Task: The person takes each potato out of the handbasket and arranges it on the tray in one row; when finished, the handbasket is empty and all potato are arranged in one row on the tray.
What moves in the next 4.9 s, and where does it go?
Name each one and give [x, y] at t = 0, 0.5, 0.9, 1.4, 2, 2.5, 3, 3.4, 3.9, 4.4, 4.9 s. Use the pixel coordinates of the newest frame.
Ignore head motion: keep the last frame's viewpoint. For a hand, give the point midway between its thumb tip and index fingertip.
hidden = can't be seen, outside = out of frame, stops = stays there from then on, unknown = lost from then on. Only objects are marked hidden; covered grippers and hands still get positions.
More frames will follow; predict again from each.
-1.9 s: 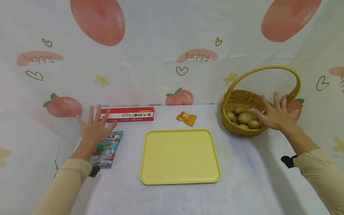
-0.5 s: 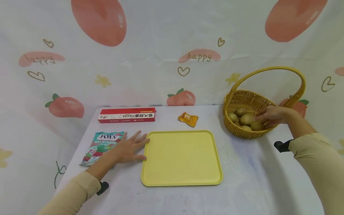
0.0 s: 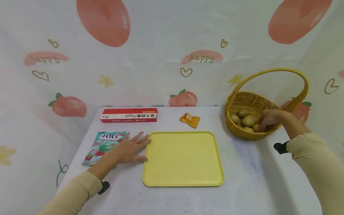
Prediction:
yellow-brown potato: [257, 128] [255, 124] [252, 121] [224, 119] [181, 129] [163, 137] [157, 138] stops

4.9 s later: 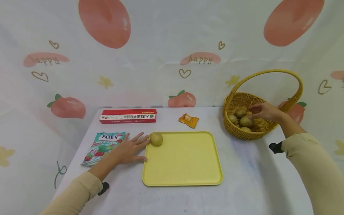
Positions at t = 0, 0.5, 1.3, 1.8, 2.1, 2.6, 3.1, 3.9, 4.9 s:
large yellow-brown potato: [247, 121] [247, 121] [244, 120] [246, 117] [245, 117] [224, 122] [190, 134] [169, 137] [170, 137]
right hand: [248, 113] [248, 119] [247, 119] [248, 116] [246, 115] [224, 120] [189, 134] [170, 136] [227, 122]

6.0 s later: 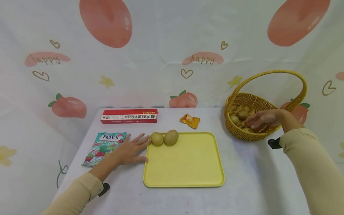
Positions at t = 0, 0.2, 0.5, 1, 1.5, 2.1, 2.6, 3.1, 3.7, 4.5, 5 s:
yellow-brown potato: [248, 130] [248, 130] [248, 130] [249, 129] [249, 123] [227, 122] [198, 130] [183, 136] stops
right hand: [248, 126] [247, 127] [245, 130] [246, 129] [247, 120] [226, 121] [197, 129] [181, 135] [188, 130] [236, 112] [247, 108]

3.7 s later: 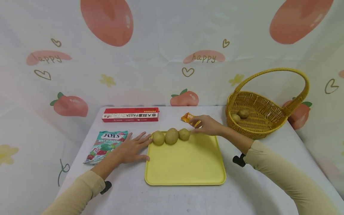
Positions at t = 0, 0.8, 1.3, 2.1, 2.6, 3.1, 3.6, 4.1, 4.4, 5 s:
small darker brown potato: [243, 113] [243, 113] [243, 113] [243, 113] [240, 113] [241, 113] [243, 112] [232, 119] [219, 127] [193, 138]
right hand: [190, 128] [237, 111] [248, 107] [246, 110] [243, 112] [244, 112] [245, 110] [233, 118] [219, 126] [193, 138]

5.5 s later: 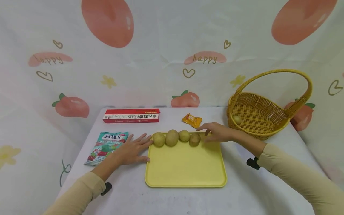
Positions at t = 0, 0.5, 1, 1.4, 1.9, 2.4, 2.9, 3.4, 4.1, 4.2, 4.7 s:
yellow-brown potato: [237, 119] [237, 119] [237, 119] [237, 119] [237, 119] [235, 119] [239, 117] [237, 117] [208, 135] [206, 137] hidden
right hand: [200, 136] [226, 120] [241, 113] [241, 113] [238, 116] [236, 117] [239, 114] [236, 115] [208, 134] [205, 136] unknown

